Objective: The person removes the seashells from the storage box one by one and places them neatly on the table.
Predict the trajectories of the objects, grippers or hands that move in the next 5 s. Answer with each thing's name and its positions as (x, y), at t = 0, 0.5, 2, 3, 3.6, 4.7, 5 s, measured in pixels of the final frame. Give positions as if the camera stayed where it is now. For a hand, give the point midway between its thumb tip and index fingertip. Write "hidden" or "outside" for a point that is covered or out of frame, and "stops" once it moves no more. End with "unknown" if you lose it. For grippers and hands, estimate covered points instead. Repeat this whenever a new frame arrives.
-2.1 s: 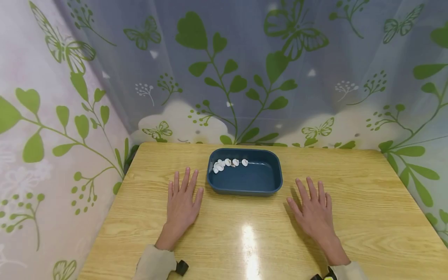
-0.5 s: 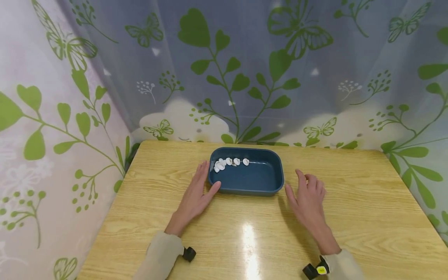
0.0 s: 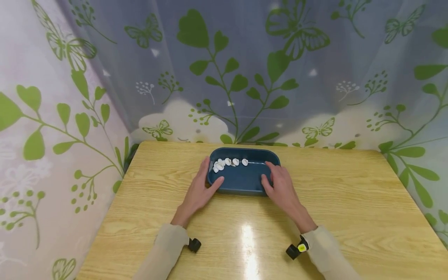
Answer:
small white seashell: (245, 162) (245, 162) (242, 167) (242, 172) (242, 172) (241, 176) (242, 178)
right hand: (262, 167) (256, 167) (242, 168) (243, 168) (240, 172) (240, 176) (241, 178)

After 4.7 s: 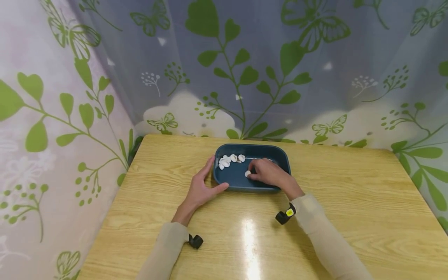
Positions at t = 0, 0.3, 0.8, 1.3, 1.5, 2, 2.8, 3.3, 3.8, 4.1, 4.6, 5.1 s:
small white seashell: (248, 173) (248, 175) (248, 174) (247, 179) (246, 183) (245, 192) (233, 207) stops
right hand: (247, 173) (247, 174) (247, 173) (247, 179) (246, 182) (245, 191) (234, 204) (231, 205) (231, 205) (231, 206) (231, 206) (237, 206)

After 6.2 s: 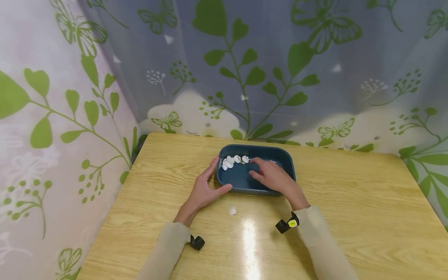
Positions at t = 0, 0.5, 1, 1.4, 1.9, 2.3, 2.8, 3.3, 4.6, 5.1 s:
small white seashell: (245, 159) (245, 159) (243, 160) (247, 167) (250, 168) (252, 167) (251, 169) (249, 173) (247, 179) (248, 189)
right hand: (248, 166) (245, 161) (246, 162) (245, 166) (250, 168) (250, 166) (250, 168) (249, 170) (246, 177) (248, 188)

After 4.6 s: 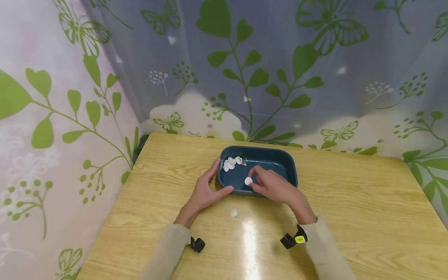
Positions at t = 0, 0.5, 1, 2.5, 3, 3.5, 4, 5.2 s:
small white seashell: (249, 180) (250, 191) (248, 208) (245, 216) stops
small white seashell: (231, 166) (231, 166) (231, 166) (231, 166) (231, 166) (231, 166) (231, 167) (239, 171)
right hand: (248, 179) (250, 190) (248, 205) (244, 209) (247, 186) (238, 169) (233, 166) (238, 169)

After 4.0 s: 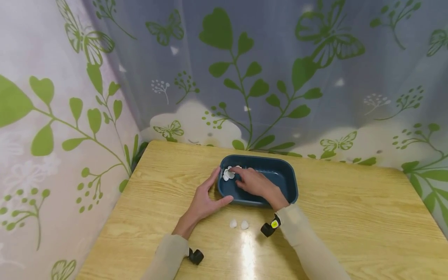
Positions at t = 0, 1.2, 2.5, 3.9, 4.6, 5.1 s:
small white seashell: (231, 175) (238, 180) (238, 181) (240, 185) (241, 186) (244, 190)
right hand: (232, 174) (238, 177) (237, 178) (240, 182) (242, 184) (245, 187)

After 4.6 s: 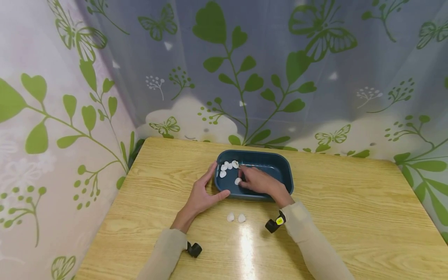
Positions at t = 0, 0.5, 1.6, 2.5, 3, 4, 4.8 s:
small white seashell: (238, 181) (241, 184) (249, 188) (255, 203) (255, 215) (254, 219) (254, 219)
right hand: (238, 179) (242, 182) (249, 186) (255, 200) (255, 212) stops

